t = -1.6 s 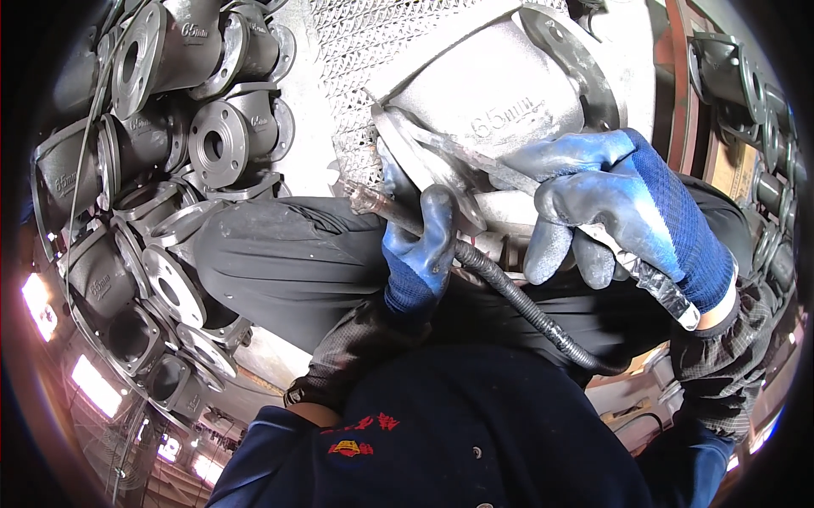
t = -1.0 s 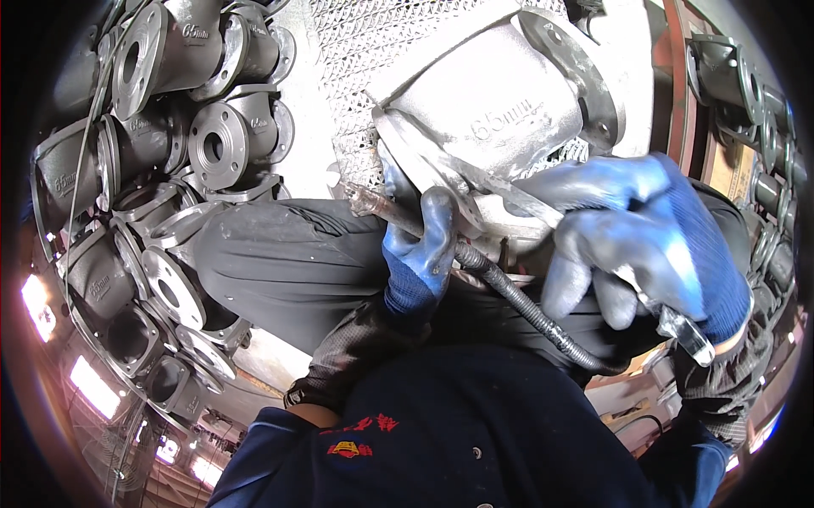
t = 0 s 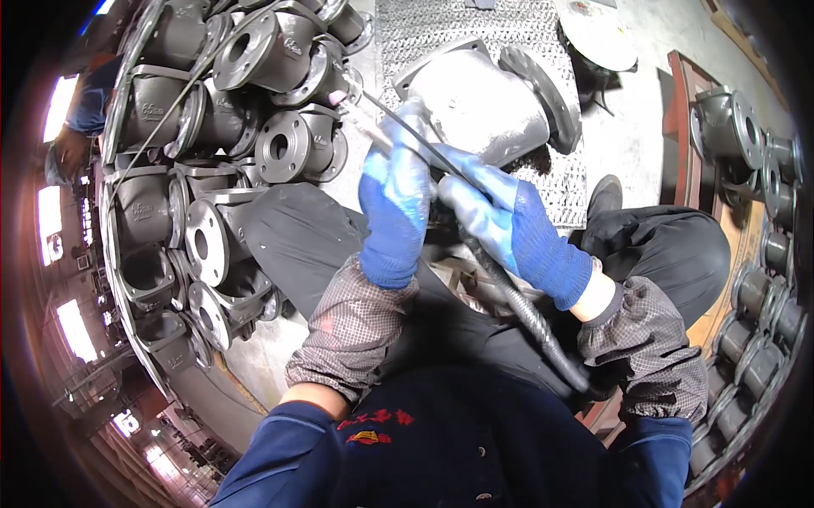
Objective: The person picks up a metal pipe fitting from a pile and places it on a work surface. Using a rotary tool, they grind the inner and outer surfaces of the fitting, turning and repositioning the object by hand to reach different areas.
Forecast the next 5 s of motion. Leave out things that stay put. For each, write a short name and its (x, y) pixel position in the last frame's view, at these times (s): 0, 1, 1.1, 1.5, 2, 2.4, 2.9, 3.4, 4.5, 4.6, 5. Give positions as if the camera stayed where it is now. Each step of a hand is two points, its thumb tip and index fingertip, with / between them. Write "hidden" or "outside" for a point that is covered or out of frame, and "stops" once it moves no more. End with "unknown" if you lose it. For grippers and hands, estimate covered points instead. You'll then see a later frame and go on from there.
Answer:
gray flanged metal pipe fitting: (486, 112) (493, 148) (496, 147) (504, 149) (503, 142) (504, 146) (505, 146) (490, 138) (481, 112) (480, 109) (474, 122)
rotary grinder with flexible hose: (426, 178) (507, 192) (507, 195) (495, 204) (483, 217) (501, 215) (523, 214) (580, 83) (556, 60) (551, 52) (546, 52)
long thin metal scraper blade: (426, 146) (488, 129) (486, 137) (455, 168) (441, 207) (452, 164) (475, 152) (587, 72) (561, 46) (557, 44) (554, 48)
left hand: (413, 135)/(414, 101) (425, 118)/(450, 92) (431, 122)/(449, 92) (436, 130)/(447, 94) (430, 119)/(442, 90) (433, 129)/(442, 90) (432, 122)/(447, 99) (415, 91)/(419, 86) (473, 163)/(410, 166) (457, 165)/(407, 172) (437, 198)/(397, 198)
right hand: (449, 197)/(439, 154) (515, 191)/(508, 183) (513, 195)/(510, 186) (505, 216)/(506, 214) (499, 242)/(495, 207) (524, 231)/(510, 229) (534, 222)/(512, 192) (570, 83)/(578, 59) (547, 57)/(559, 42) (542, 51)/(555, 31) (535, 55)/(547, 37)

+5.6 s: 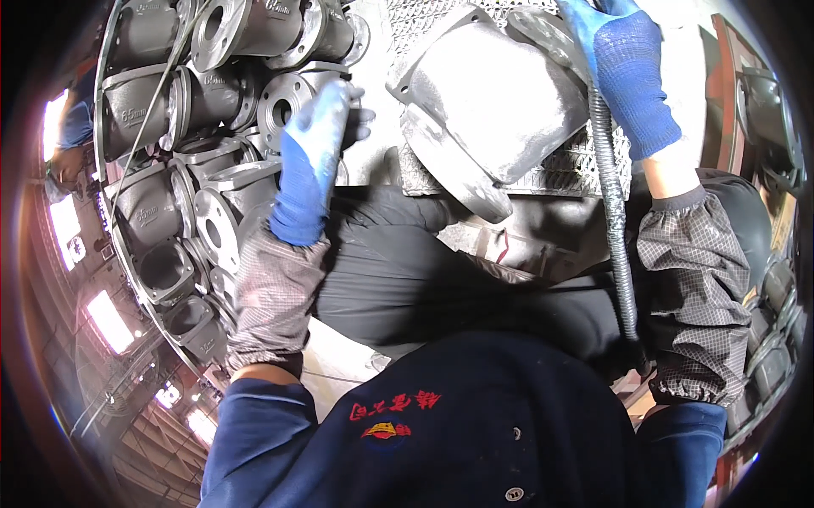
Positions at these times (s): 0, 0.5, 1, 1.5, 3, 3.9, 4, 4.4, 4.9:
gray flanged metal pipe fitting: (491, 104) (492, 105) (510, 90) (519, 89) (498, 92) (510, 93) stops
rotary grinder with flexible hose: (582, 32) (582, 27) (628, 71) (667, 140) (600, 105) (595, 230) (589, 220) (593, 228) (619, 110)
long thin metal scraper blade: (593, 0) (594, 9) (669, 58) (700, 71) (618, 63) (643, 205) (628, 186) (627, 190) (645, 82)
left hand: (337, 85)/(361, 94) (404, 94)/(435, 76) (434, 91)/(437, 51) (459, 66)/(439, 24) (397, 59)/(414, 46) (403, 57)/(436, 46) (406, 52)/(444, 45) (407, 59)/(446, 49) (403, 70)/(432, 57)
right hand: outside (562, 0)/outside (623, 66)/(622, 58) (657, 132)/(633, 80) (591, 94)/(576, 86) (594, 246)/(582, 213) (588, 234)/(580, 201) (591, 239)/(584, 206) (616, 113)/(612, 101)

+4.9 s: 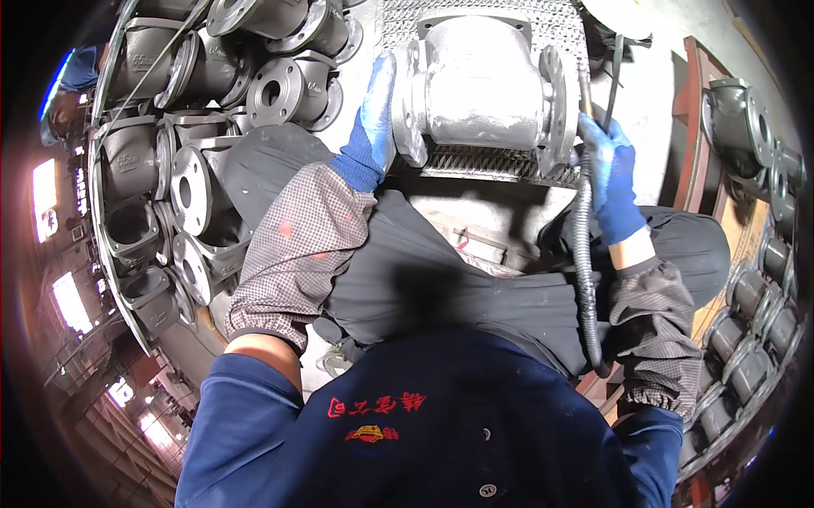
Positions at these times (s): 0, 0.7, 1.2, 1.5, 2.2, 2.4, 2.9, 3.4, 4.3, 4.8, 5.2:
gray flanged metal pipe fitting: (481, 91) (483, 84) (476, 82) (487, 81) (488, 82) (485, 83) (485, 80) (482, 82) (479, 105) (474, 77) (444, 49)
rotary grinder with flexible hose: (586, 114) (587, 77) (565, 92) (442, 147) (435, 142) (435, 149) (435, 143) (440, 161) (578, 125) (589, 78) (554, 59)
long thin metal scraper blade: (613, 89) (609, 39) (638, 62) (477, 102) (466, 99) (465, 104) (464, 97) (460, 106) (604, 85) (606, 55) (576, 31)
left hand: (388, 56)/(417, 51) (388, 16)/(421, 22) (372, 32)/(406, 28) (372, 36)/(402, 23) (377, 34)/(397, 19) (376, 33)/(401, 21) (364, 35)/(398, 22) (373, 34)/(404, 24) (404, 73)/(403, 28) (408, 23)/outside outside
right hand: (582, 114)/(580, 107) (578, 65)/(560, 61) (570, 105)/(559, 71) (436, 162)/(432, 130) (425, 159)/(423, 126) (431, 163)/(429, 129) (430, 155)/(428, 124) (438, 173)/(436, 134) (569, 106)/(553, 96) (568, 59)/(547, 54) (546, 68)/(533, 54)

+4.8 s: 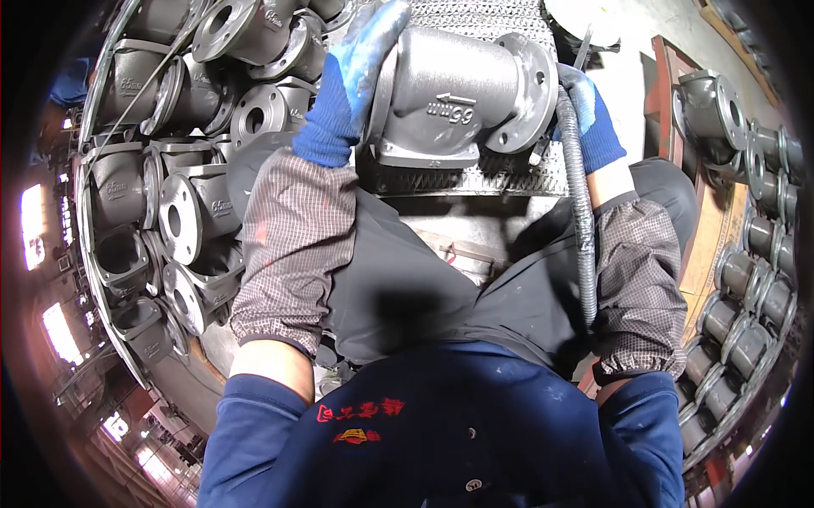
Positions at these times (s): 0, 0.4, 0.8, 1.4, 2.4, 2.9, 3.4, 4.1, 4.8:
gray flanged metal pipe fitting: (453, 97) (423, 71) (428, 63) (417, 60) (420, 58) hidden hidden hidden hidden
rotary grinder with flexible hose: (562, 89) (527, 74) (525, 73) (433, 114) (398, 115) (400, 120) (441, 91) (449, 103) (451, 99)
long thin metal scraper blade: (577, 66) (547, 45) (551, 45) (477, 59) (394, 62) (395, 65) (454, 33) (429, 54) (417, 55)
left hand: (390, 47)/(399, 6) outside outside outside outside unknown
right hand: (541, 73)/(521, 70) (521, 83)/(507, 70) (512, 77)/(502, 60) (460, 128)/(445, 120) (401, 121)/(397, 111) (403, 127)/(393, 136) (480, 112)/(471, 110) (471, 100)/(465, 97) (460, 93)/(456, 89)

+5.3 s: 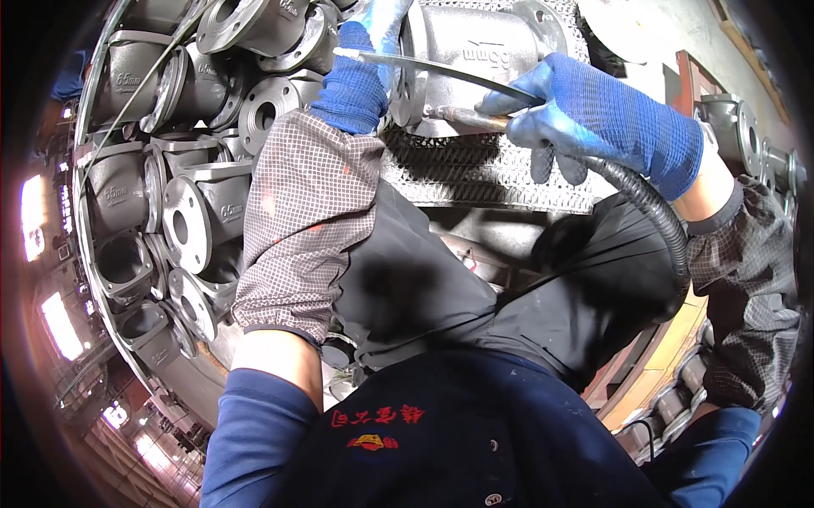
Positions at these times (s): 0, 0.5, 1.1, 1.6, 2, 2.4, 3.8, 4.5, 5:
gray flanged metal pipe fitting: hidden hidden hidden (455, 61) (456, 66) (467, 60) (543, 126) (449, 139) (474, 103)
rotary grinder with flexible hose: (501, 123) (494, 118) (500, 123) (472, 133) (472, 135) (474, 131) (619, 97) (544, 76) (568, 66)
long thin metal scraper blade: (458, 74) (451, 71) (446, 81) (437, 84) (435, 87) (443, 81) (652, 89) (588, 61) (598, 37)
right hand: (514, 126)/(498, 111) (514, 125)/(493, 107) (513, 128)/(498, 121) (476, 138)/(473, 128) (473, 146)/(478, 142) (481, 144)/(471, 136) (625, 103)/(601, 99) (544, 112)/(529, 87) (562, 60)/(552, 63)

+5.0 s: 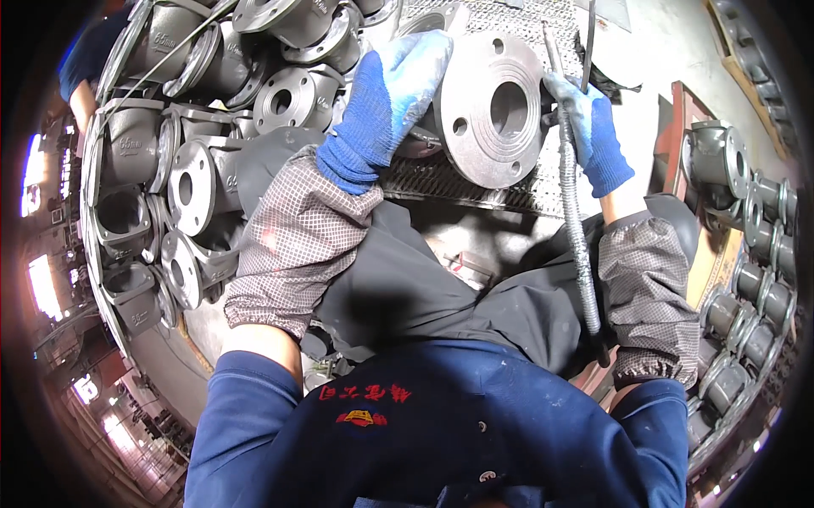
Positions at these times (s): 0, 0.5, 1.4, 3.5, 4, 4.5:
gray flanged metal pipe fitting: (471, 104) (491, 118) (519, 92) (490, 132) (496, 125) (490, 119)
rotary grinder with flexible hose: (558, 81) (582, 128) (593, 111) (499, 102) (515, 83) (518, 66)
long thin metal scraper blade: (588, 57) (616, 113) (620, 98) (465, 71) (482, 41) (485, 39)
left hand: (438, 72)/(450, 42) (381, 29)/(417, 28) (451, 54)/(457, 40) (415, 120)/(423, 82) (425, 109)/(431, 86) (426, 103)/(424, 86)
right hand: (552, 75)/(545, 79) (576, 123)/(566, 129) (590, 106)/(576, 111) (511, 100)/(504, 101) (524, 84)/(512, 77) (531, 61)/(521, 55)

